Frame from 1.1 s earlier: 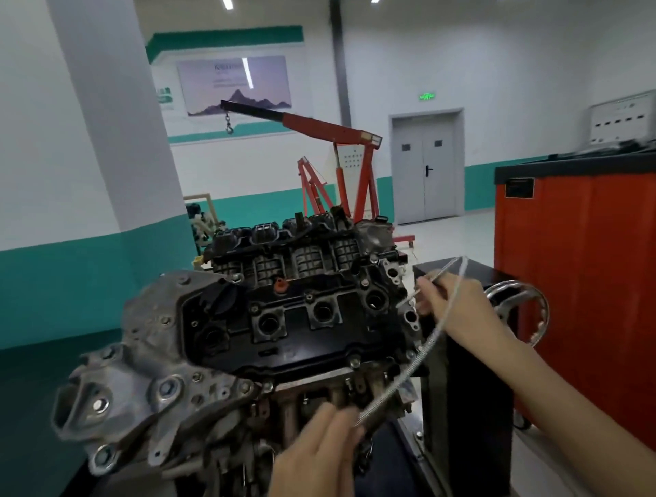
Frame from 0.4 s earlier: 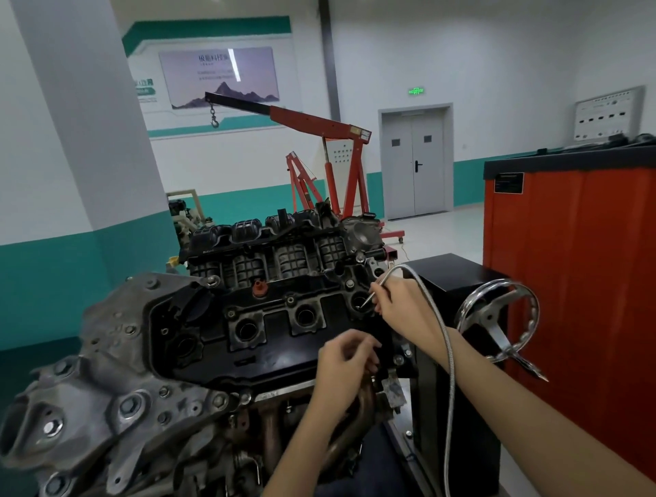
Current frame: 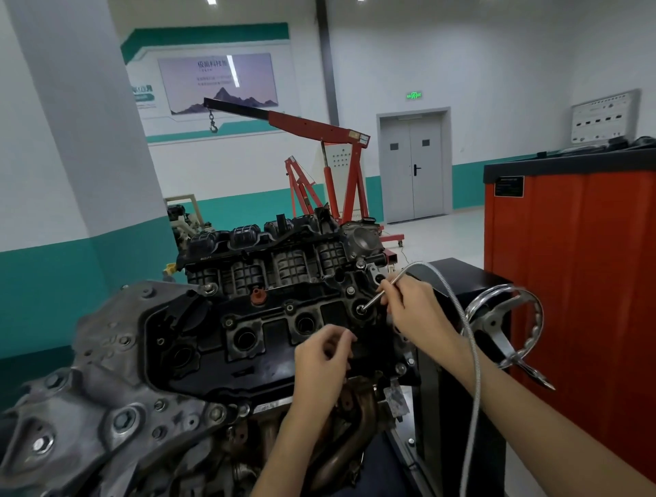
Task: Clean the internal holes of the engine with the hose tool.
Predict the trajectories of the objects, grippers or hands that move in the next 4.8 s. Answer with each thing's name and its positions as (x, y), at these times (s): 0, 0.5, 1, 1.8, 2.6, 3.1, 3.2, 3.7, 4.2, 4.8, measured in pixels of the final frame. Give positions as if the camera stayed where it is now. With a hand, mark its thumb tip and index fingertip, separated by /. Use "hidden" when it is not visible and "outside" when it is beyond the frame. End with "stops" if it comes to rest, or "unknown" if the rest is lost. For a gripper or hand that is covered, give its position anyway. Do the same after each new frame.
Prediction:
flexible silver hose tool: (470, 338) (591, 296) (461, 343) (454, 339) (443, 342) (421, 350) (426, 346) (482, 335) (515, 327) (610, 259)
small chrome socket: (362, 309) (360, 284) (313, 321) (317, 326) (320, 327) (362, 378) (354, 375) (333, 355) (324, 333) (332, 308)
white spark plug: hidden hidden hidden hidden hidden hidden hidden hidden (361, 308) (340, 288)
left hand: (348, 333)/(356, 339) (367, 281)/(365, 292) (326, 310)/(328, 325) (326, 314)/(329, 329) (329, 316)/(332, 333) (381, 365)/(395, 376) (372, 362)/(387, 373) (347, 334)/(346, 362) (333, 318)/(340, 336) (348, 295)/(347, 321)
right hand: (384, 280)/(382, 293) (432, 241)/(420, 250) (380, 285)/(381, 299) (375, 286)/(375, 301) (364, 284)/(369, 299) (363, 291)/(367, 301) (362, 290)/(368, 302) (381, 274)/(384, 290) (394, 258)/(393, 276) (423, 187)/(410, 200)

